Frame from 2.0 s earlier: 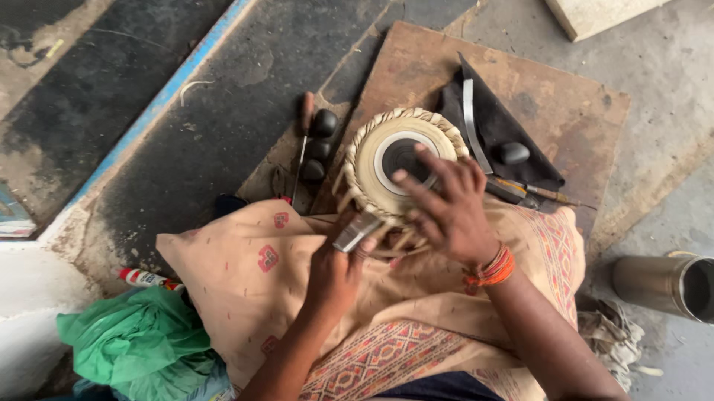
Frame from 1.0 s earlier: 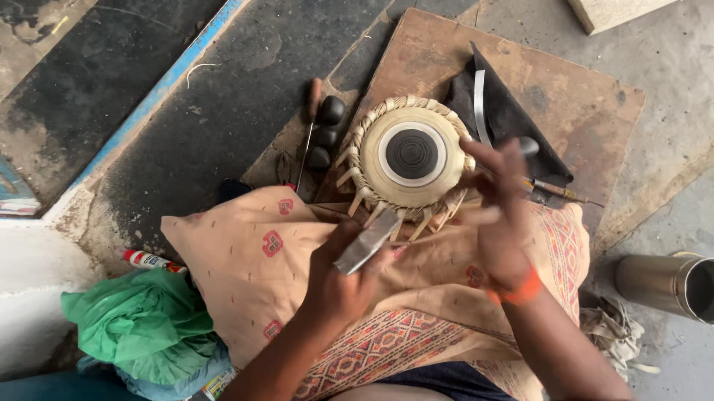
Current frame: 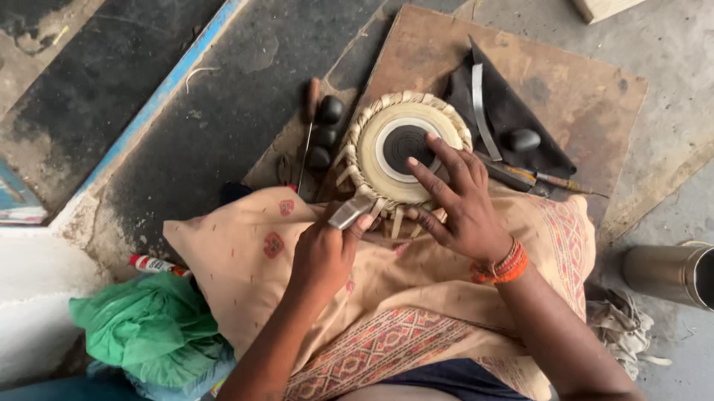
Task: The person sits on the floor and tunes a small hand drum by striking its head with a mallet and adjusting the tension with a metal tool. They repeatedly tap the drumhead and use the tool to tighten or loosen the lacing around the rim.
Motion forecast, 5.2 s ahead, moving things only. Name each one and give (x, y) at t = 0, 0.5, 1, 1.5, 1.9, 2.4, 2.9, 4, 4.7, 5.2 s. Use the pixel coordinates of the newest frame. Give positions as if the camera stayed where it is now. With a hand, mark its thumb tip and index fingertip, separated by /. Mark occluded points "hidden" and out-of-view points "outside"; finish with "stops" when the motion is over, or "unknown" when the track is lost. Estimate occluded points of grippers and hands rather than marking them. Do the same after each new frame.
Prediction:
metal tuning hammer: (349, 216) (352, 218) (359, 235) (383, 238) (346, 229) (343, 212) (328, 199) (364, 237) (379, 230) (342, 210)
left hand: (364, 218)/(357, 212) (368, 220)/(366, 204) (381, 242)/(376, 230) (397, 240)/(382, 221) (366, 235)/(361, 223) (360, 214)/(353, 211) (351, 198)/(338, 206) (380, 240)/(387, 229) (388, 245)/(373, 242) (360, 212)/(359, 205)
right hand: (411, 217)/(412, 165) (410, 197)/(409, 150) (413, 210)/(401, 171) (414, 207)/(402, 168) (435, 206)/(454, 138) (413, 216)/(413, 165) (412, 213)/(407, 165) (494, 170)/(489, 110) (423, 211)/(409, 174) (427, 210)/(428, 160)

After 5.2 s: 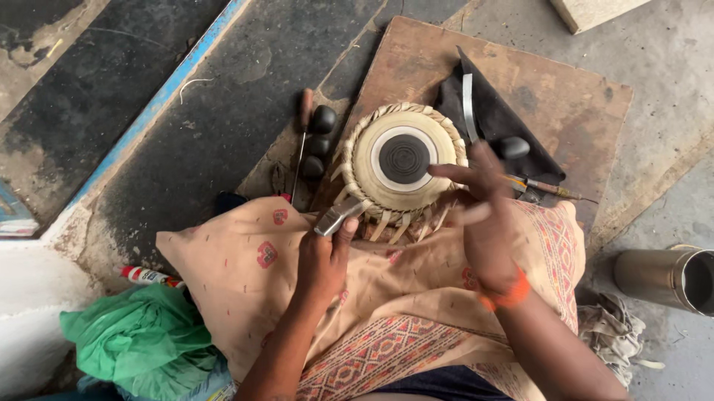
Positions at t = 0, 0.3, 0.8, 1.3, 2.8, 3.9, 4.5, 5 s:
metal tuning hammer: (337, 218) (379, 253) (349, 245) (359, 233) (376, 252) (337, 216) (362, 233) (350, 235)
left hand: (354, 220)/(354, 213) (399, 260)/(399, 241) (370, 251)/(366, 245) (376, 242)/(374, 234) (400, 256)/(392, 237) (351, 218)/(348, 207) (378, 241)/(374, 222) (371, 240)/(365, 224)
right hand: (421, 217)/(421, 168) (425, 174)/(429, 125) (415, 224)/(407, 184) (409, 219)/(403, 176) (423, 225)/(435, 176) (486, 193)/(464, 141) (441, 179)/(449, 131) (482, 199)/(482, 137)

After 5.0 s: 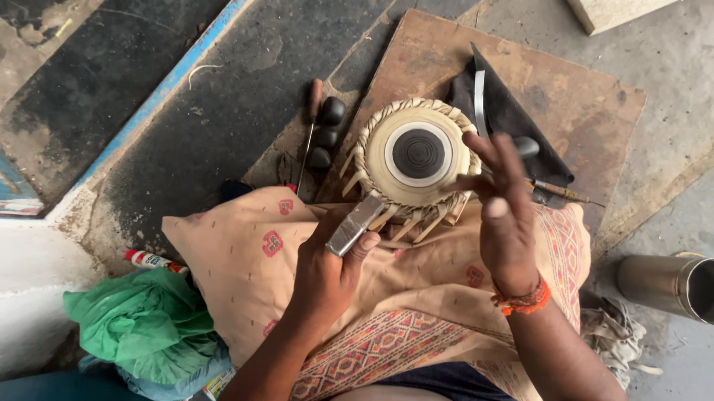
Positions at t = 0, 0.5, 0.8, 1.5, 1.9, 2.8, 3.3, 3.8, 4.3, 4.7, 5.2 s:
metal tuning hammer: (354, 228) (355, 221) (364, 226) (349, 226) (352, 214) (362, 233) (353, 220) (379, 253) (381, 248) (371, 232) (372, 232)
left hand: (375, 234)/(369, 219) (370, 224)/(364, 212) (386, 231)/(375, 212) (366, 231)/(358, 205) (368, 219)/(364, 201) (382, 240)/(374, 229) (369, 228)/(355, 199) (398, 262)/(395, 242) (403, 258)/(397, 238) (387, 238)/(384, 228) (381, 246)/(370, 243)
right hand: (489, 198)/(492, 135) (439, 203)/(450, 146) (417, 197)/(410, 154) (423, 213)/(421, 167) (422, 207)/(414, 165) (485, 213)/(483, 142) (432, 217)/(432, 163) (485, 181)/(483, 129) (491, 206)/(499, 141) (424, 211)/(423, 167) (419, 209)/(417, 168)

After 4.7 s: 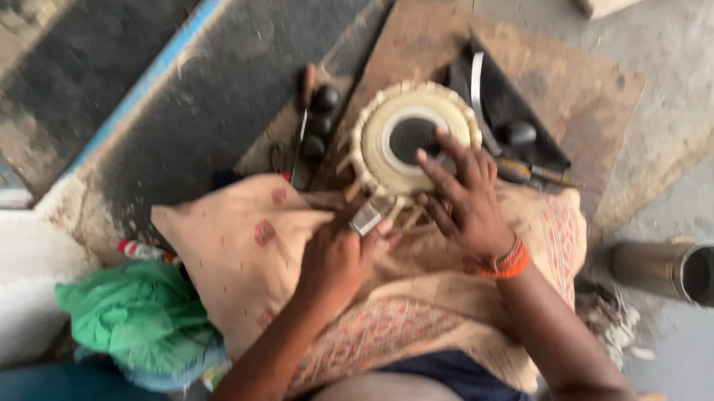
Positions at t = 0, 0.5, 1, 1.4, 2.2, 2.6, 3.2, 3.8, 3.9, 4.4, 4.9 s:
small laced tabla drum: (412, 153) (412, 153) (406, 153) (409, 153) (414, 158) (414, 159) (414, 159) (415, 163) (412, 161) (408, 144) (408, 128)
metal tuning hammer: (366, 221) (368, 221) (338, 212) (342, 200) (295, 165) (288, 168) (286, 147) (292, 155) (296, 158) (293, 144) (293, 144)
left hand: (383, 227)/(380, 216) (377, 235)/(367, 231) (360, 212)/(357, 195) (359, 201)/(355, 198) (314, 135)/(320, 136) (300, 138)/(310, 155) (291, 108)/(288, 115) (316, 124)/(313, 130) (317, 129)/(312, 135) (383, 79)/(386, 71) (385, 52)/(388, 50)
right hand: (420, 199)/(419, 154) (415, 197)/(413, 155) (489, 192)/(503, 125) (416, 204)/(420, 156) (397, 227)/(400, 163) (441, 253)/(449, 181) (446, 224)/(451, 172) (420, 222)/(411, 183) (424, 216)/(430, 165) (417, 163)/(424, 112) (420, 136)/(417, 89)

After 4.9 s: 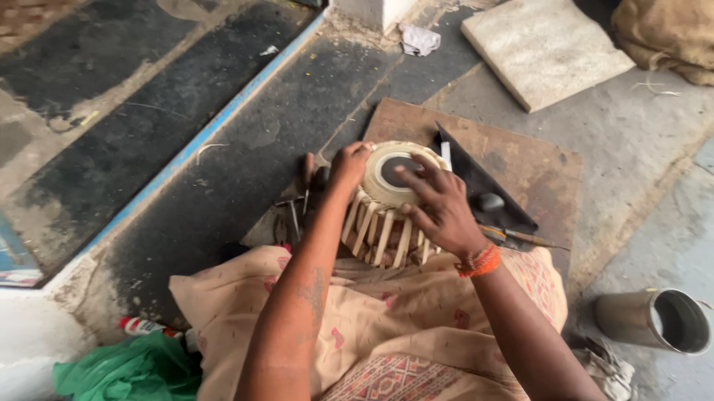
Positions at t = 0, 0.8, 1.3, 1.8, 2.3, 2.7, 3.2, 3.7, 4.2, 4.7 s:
small laced tabla drum: (395, 203) (398, 203) (397, 204) (399, 205) (397, 221) (395, 221) (395, 222) (401, 220) (398, 216) (397, 212)
left hand: (370, 143)/(372, 141) (372, 144)/(374, 142) (370, 145)/(372, 143) (373, 145)/(376, 143) (382, 180)/(380, 178) (379, 178)/(380, 179) (369, 168)/(369, 164) (376, 167)/(374, 165) (378, 157)/(373, 156) (378, 152)/(373, 151)
right hand: (406, 209)/(400, 170) (475, 172)/(441, 152) (422, 199)/(420, 165) (445, 190)/(444, 154) (403, 244)/(405, 205) (398, 245)/(402, 205) (439, 232)/(436, 191) (418, 240)/(421, 201) (429, 228)/(421, 196) (428, 218)/(420, 185)

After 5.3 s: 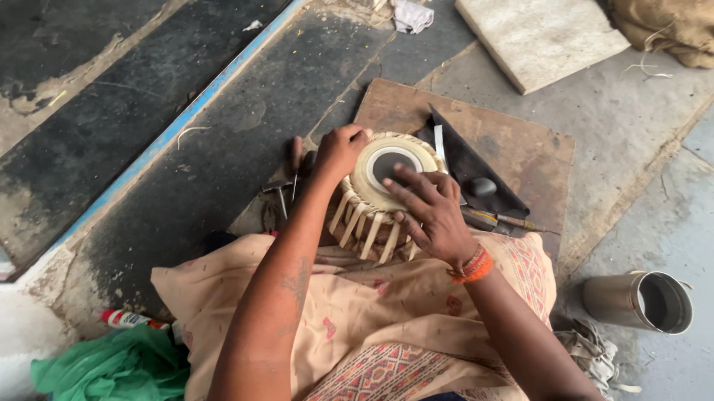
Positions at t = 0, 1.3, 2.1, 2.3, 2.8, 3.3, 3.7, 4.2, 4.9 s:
small laced tabla drum: (388, 195) (388, 191) (389, 192) (388, 192) (381, 193) (363, 193) (357, 191) (369, 193) (373, 194)
left hand: (371, 131)/(365, 130) (370, 127)/(365, 124) (369, 130)/(362, 130) (371, 130)/(364, 130) (360, 130)/(355, 131) (344, 133)/(340, 131) (339, 134)/(336, 135) (351, 132)/(348, 129) (354, 134)/(349, 132)
right hand: (401, 216)/(391, 182) (431, 179)/(422, 140) (425, 191)/(423, 160) (400, 212)/(400, 169) (391, 221)/(381, 182) (368, 216)/(356, 177) (407, 177)/(403, 146) (420, 179)/(417, 142) (377, 203)/(373, 167)

